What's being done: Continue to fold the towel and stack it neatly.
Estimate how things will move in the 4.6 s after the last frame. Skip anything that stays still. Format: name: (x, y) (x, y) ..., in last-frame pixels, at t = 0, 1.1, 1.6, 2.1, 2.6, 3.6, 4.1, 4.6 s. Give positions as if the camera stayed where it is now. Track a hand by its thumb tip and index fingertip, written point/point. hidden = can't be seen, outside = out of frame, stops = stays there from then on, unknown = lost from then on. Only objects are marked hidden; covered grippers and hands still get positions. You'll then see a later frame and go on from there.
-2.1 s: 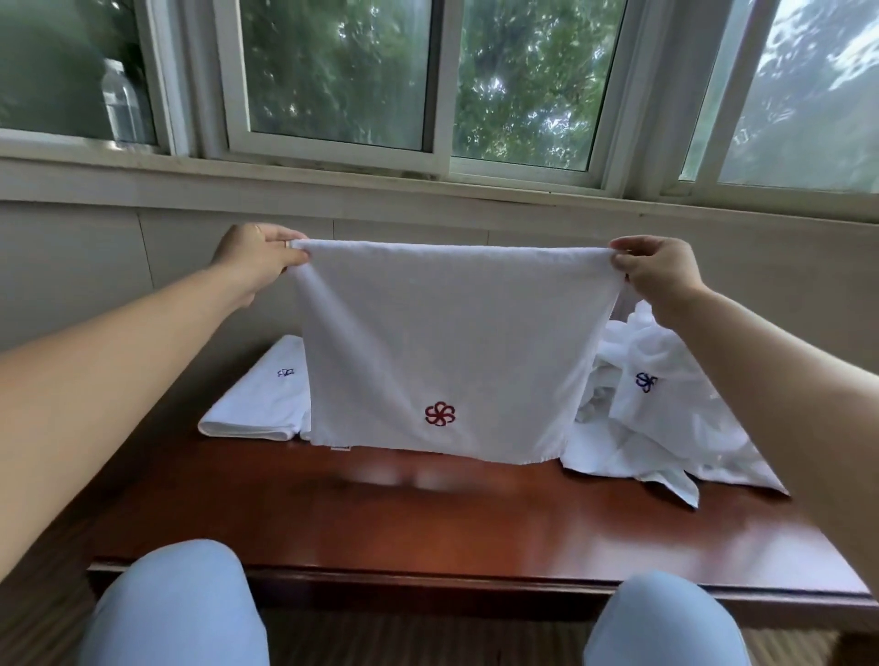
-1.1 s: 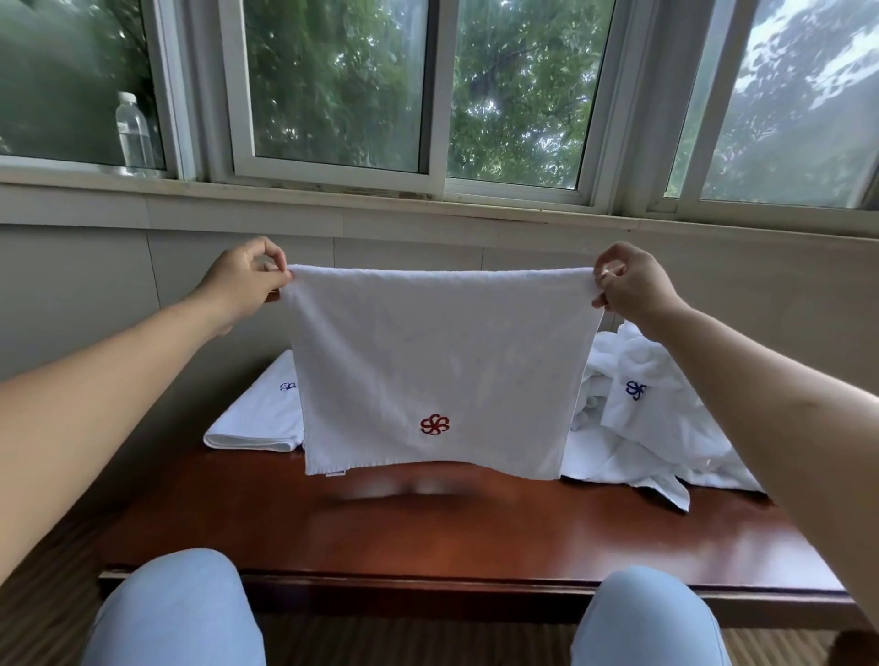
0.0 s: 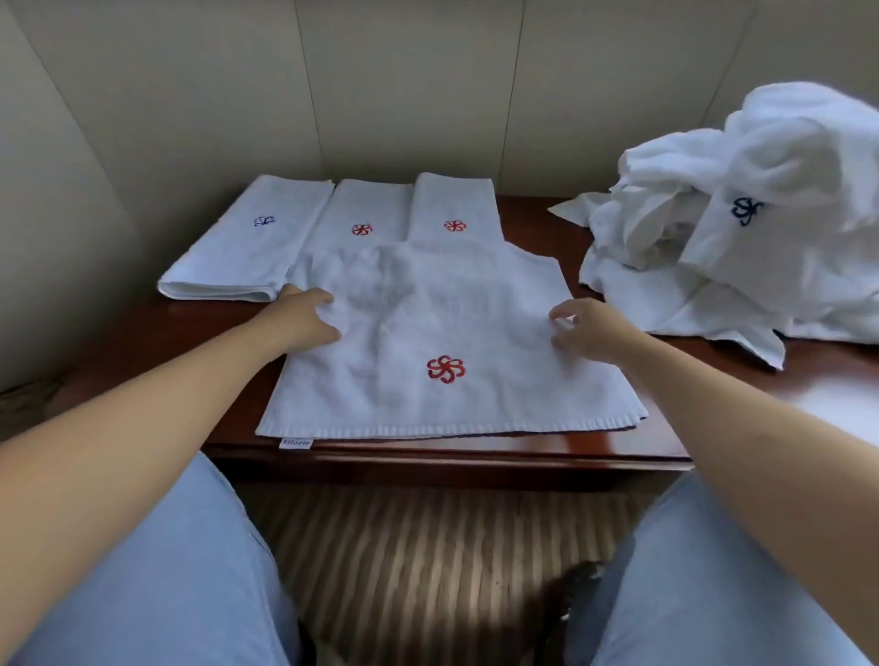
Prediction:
white towel with red flower: (442, 336) (447, 339) (448, 338) (448, 344) (447, 344) (450, 178) (442, 282) (434, 299)
left hand: (340, 332)/(328, 299) (300, 410)/(295, 407) (309, 390)/(305, 397) (289, 414)/(292, 414) (306, 426)/(281, 399) (200, 90)/(202, 57) (212, 77)/(224, 89) (278, 195)/(285, 197)
right hand: (556, 338)/(551, 317) (635, 409)/(638, 411) (633, 385)/(636, 379) (641, 408)/(647, 402) (638, 414)/(647, 403) (725, 84)/(704, 90) (683, 99)/(661, 119) (599, 204)/(593, 206)

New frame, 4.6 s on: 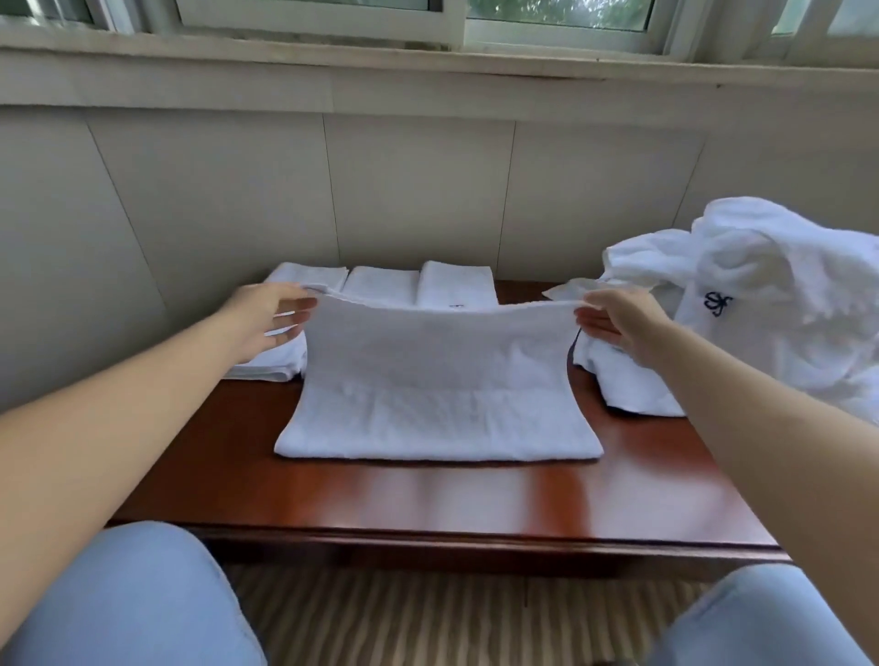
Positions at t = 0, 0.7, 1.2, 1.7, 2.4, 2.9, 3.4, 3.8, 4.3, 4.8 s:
white towel with red flower: (439, 382) (435, 411) (434, 413) (439, 455) (445, 456) (445, 456) (445, 456) (445, 456) (501, 470) (481, 454)
left hand: (305, 291)/(311, 293) (304, 437)/(287, 435) (297, 444)/(305, 434) (278, 478)/(296, 469) (427, 435)/(429, 412) (421, 439)/(412, 403) (376, 435)/(348, 407) (462, 445)/(457, 418) (559, 417)/(566, 415) (574, 408)/(571, 400)
right hand: (584, 299)/(579, 301) (586, 445)/(585, 442) (580, 448)/(585, 445) (611, 497)/(618, 497) (438, 437)/(436, 422) (456, 435)/(465, 401) (567, 446)/(579, 420) (574, 450)/(577, 424) (585, 459)/(579, 430) (580, 457)/(581, 452)

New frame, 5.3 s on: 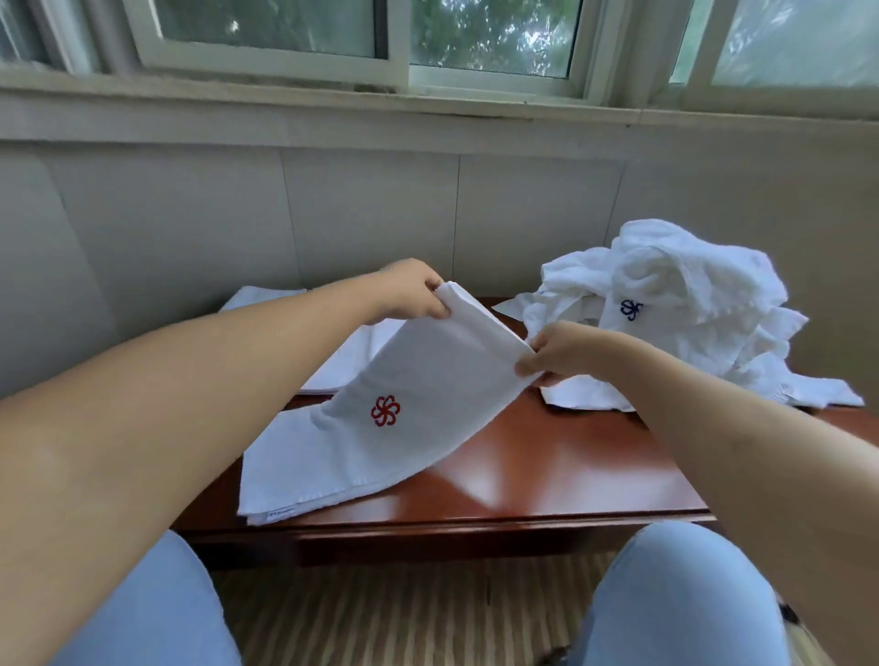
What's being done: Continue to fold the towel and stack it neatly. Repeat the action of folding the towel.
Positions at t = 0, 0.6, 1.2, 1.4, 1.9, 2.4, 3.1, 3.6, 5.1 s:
white towel with red flower: (391, 415) (174, 331) (107, 230) (152, 215) (250, 229) (280, 264) (318, 298) stops
left hand: (447, 317)/(449, 312) (270, 167)/(271, 170) (210, 134)/(212, 124) (230, 157)/(234, 150) (284, 212)/(287, 207) (319, 273)/(314, 260) (339, 309)/(340, 298) (349, 334)/(349, 324) (569, 293)/(570, 270)
right hand: (522, 371)/(527, 376) (395, 189)/(397, 189) (329, 154)/(338, 143) (333, 168)/(337, 159) (358, 221)/(357, 218) (369, 279)/(371, 277) (350, 314)/(352, 302) (356, 335)/(357, 323) (636, 297)/(630, 276)

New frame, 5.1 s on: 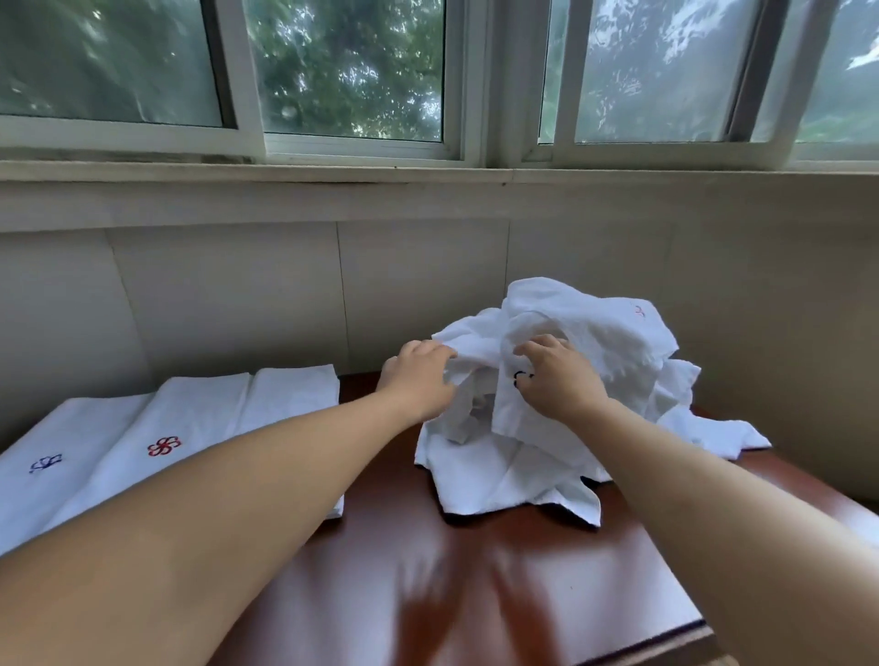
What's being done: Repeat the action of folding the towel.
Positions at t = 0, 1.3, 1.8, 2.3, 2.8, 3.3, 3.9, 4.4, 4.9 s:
white towel with red flower: (591, 330) (516, 336) (313, 409) (233, 562) (260, 564) (300, 554) (279, 565) (188, 412) (257, 586)
left hand: (450, 380)/(451, 351) (451, 261)/(452, 263) (212, 224)/(227, 238) (137, 468)/(150, 450) (170, 476)/(179, 458) (216, 470)/(210, 484) (164, 525)/(149, 526) (37, 237)/(63, 229) (134, 523)/(131, 525)
right hand: (523, 377)/(516, 351) (460, 191)/(434, 182) (322, 221)/(321, 225) (259, 450)/(264, 461) (316, 442)/(321, 455) (378, 456)/(383, 461) (267, 460)/(282, 460) (291, 261)/(305, 272) (354, 479)/(369, 490)

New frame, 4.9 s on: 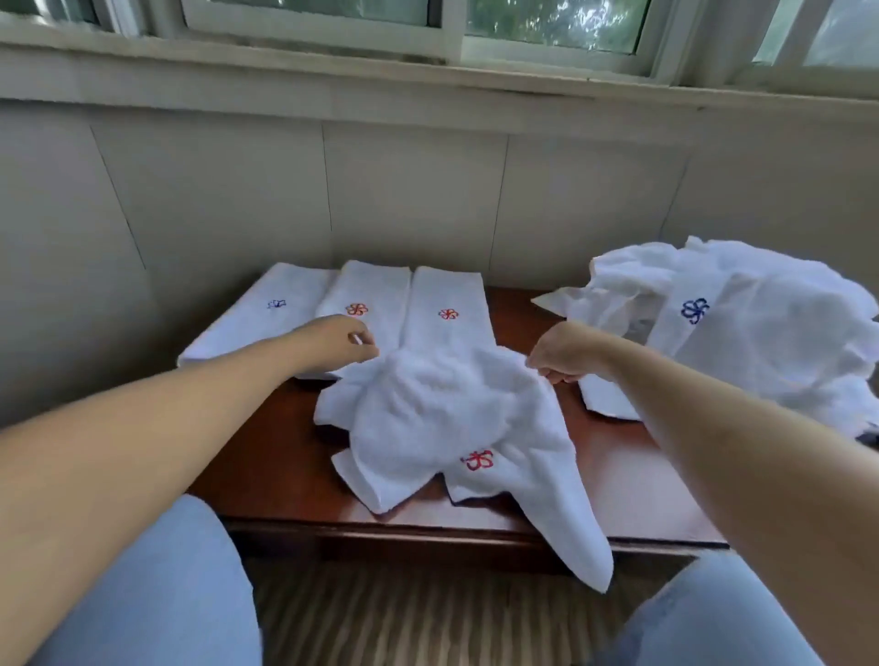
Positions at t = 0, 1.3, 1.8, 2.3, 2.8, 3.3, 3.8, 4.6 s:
white towel with red flower: (453, 419) (469, 411) (473, 415) (477, 415) (473, 411) (475, 411) (487, 374) (492, 310)
left hand: (378, 351)/(373, 353) (366, 334)/(351, 317) (408, 360)/(407, 363) (417, 337)/(402, 348) (376, 325)/(362, 315) (406, 343)/(406, 333) (341, 275)/(348, 262) (318, 177)/(332, 166)
right hand: (532, 362)/(541, 374) (584, 375)/(579, 376) (568, 383)/(565, 384) (563, 371)/(557, 373) (582, 380)/(566, 368) (559, 369)/(554, 370) (614, 302)/(611, 296) (675, 198)/(678, 173)

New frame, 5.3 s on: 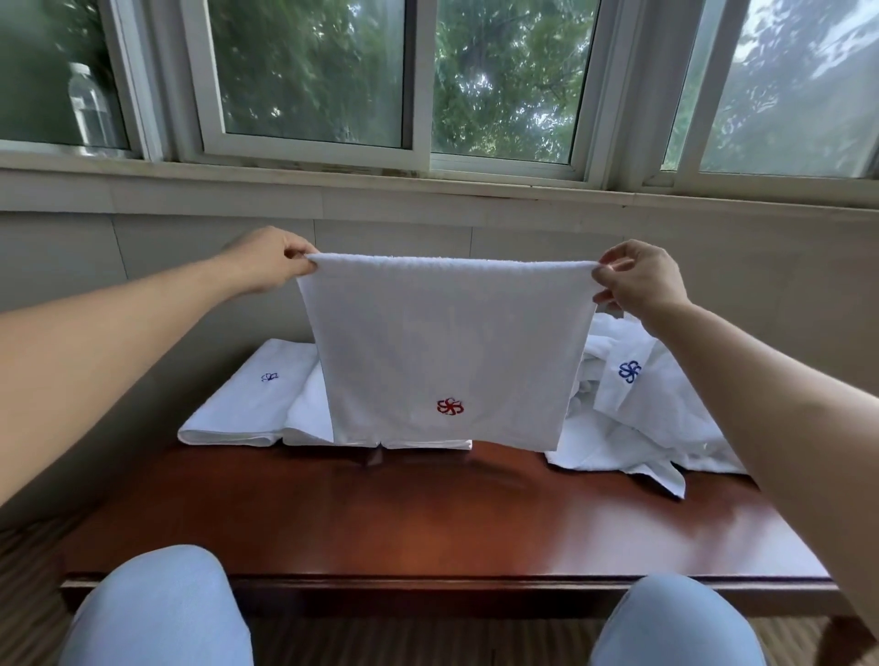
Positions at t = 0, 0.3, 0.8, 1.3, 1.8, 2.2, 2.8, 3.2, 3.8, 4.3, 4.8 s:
white towel with red flower: (446, 353) (443, 365) (416, 449) (416, 449) (414, 454) (413, 452) (412, 456) (412, 455) (416, 429) (422, 364) (432, 388)
left hand: (315, 265)/(323, 265) (267, 253)/(287, 270) (334, 413)/(332, 373) (331, 472)/(330, 439) (316, 503)/(297, 498) (296, 493)/(286, 496) (289, 513)/(277, 511) (297, 522)/(288, 504) (301, 446)/(303, 437) (309, 330)/(305, 339) (293, 242)/(287, 265)
right hand: (599, 272)/(600, 268) (627, 269)/(600, 266) (488, 397)/(492, 379) (503, 479)/(499, 461) (520, 501)/(548, 502) (526, 492)/(541, 498) (524, 522)/(546, 512) (518, 536)/(531, 518) (551, 453)/(537, 444) (549, 335)/(543, 342) (586, 245)/(595, 265)

